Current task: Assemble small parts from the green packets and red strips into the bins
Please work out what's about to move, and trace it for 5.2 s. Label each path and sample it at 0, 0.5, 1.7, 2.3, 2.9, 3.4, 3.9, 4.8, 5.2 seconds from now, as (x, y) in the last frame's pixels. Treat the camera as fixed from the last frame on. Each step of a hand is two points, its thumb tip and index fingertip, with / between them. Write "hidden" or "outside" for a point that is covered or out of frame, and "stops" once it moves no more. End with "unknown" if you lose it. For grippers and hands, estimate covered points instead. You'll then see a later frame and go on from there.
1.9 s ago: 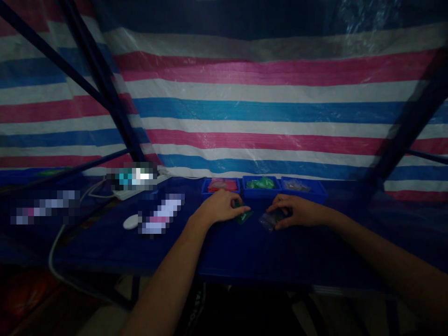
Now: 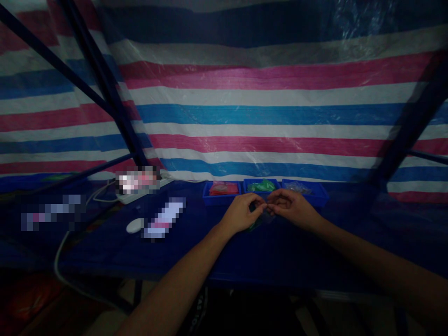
right hand: (270, 209)/(270, 201) (272, 215)/(268, 205) (270, 209)/(271, 207) (271, 206)/(274, 203) (271, 204)/(269, 192) (273, 202)/(273, 192) (273, 202)/(275, 194) (273, 202)/(276, 194) (275, 198)/(279, 192)

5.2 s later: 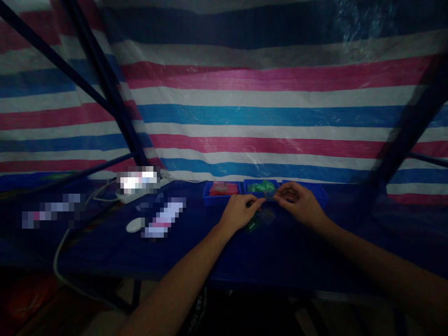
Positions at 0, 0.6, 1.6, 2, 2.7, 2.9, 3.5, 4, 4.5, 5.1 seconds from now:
small clear plastic bag: (271, 197) (264, 206) (264, 201) (282, 183) (292, 188) hidden hidden hidden hidden hidden
left hand: (267, 201)/(264, 206) (264, 201)/(266, 206) (261, 193)/(263, 190) (271, 225)/(267, 211) (267, 216)/(268, 209) (273, 231)/(273, 214) (264, 216)/(271, 204) (263, 205)/(266, 200) stops
right hand: (275, 198)/(279, 193) (272, 212)/(265, 208) (271, 208)/(270, 197) (289, 187)/(292, 177) (298, 187)/(298, 187) (292, 190)/(293, 191) (299, 185)/(300, 182) (270, 208)/(267, 205) stops

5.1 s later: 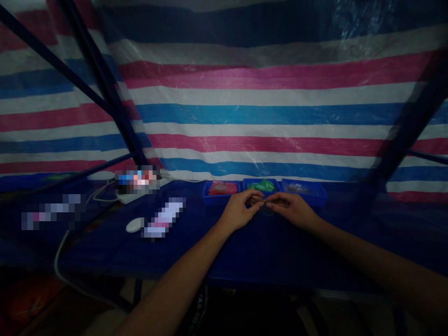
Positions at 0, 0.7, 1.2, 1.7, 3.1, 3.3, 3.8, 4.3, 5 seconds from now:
small clear plastic bag: (265, 201) (265, 200) (267, 197) (264, 204) (262, 206) (263, 204) (265, 204) (265, 202) (276, 188)
left hand: (263, 205)/(265, 197) (263, 205)/(267, 194) (260, 198)/(260, 188) (265, 205)/(267, 203) (263, 201)/(265, 202) (260, 204)/(263, 200) (266, 209)/(261, 200) (265, 204)/(259, 197) (261, 201)/(258, 201)
right hand: (269, 207)/(266, 203) (268, 209)/(267, 200) (271, 200)/(275, 193) (268, 205)/(265, 205) (268, 215)/(262, 210) (269, 210)/(267, 210) (269, 206)/(268, 199) (269, 207)/(269, 200) (281, 190)/(280, 187)

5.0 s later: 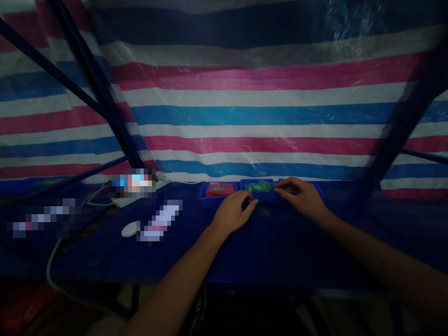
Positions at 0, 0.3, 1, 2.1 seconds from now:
small clear plastic bag: (273, 189) (289, 181) hidden hidden
left hand: (258, 202)/(256, 202) (260, 217)/(256, 208) (252, 212)/(257, 208) (263, 207)/(265, 204)
right hand: (278, 191)/(277, 187) (298, 180)/(294, 178) (273, 215)/(266, 208) (267, 211)/(264, 201)

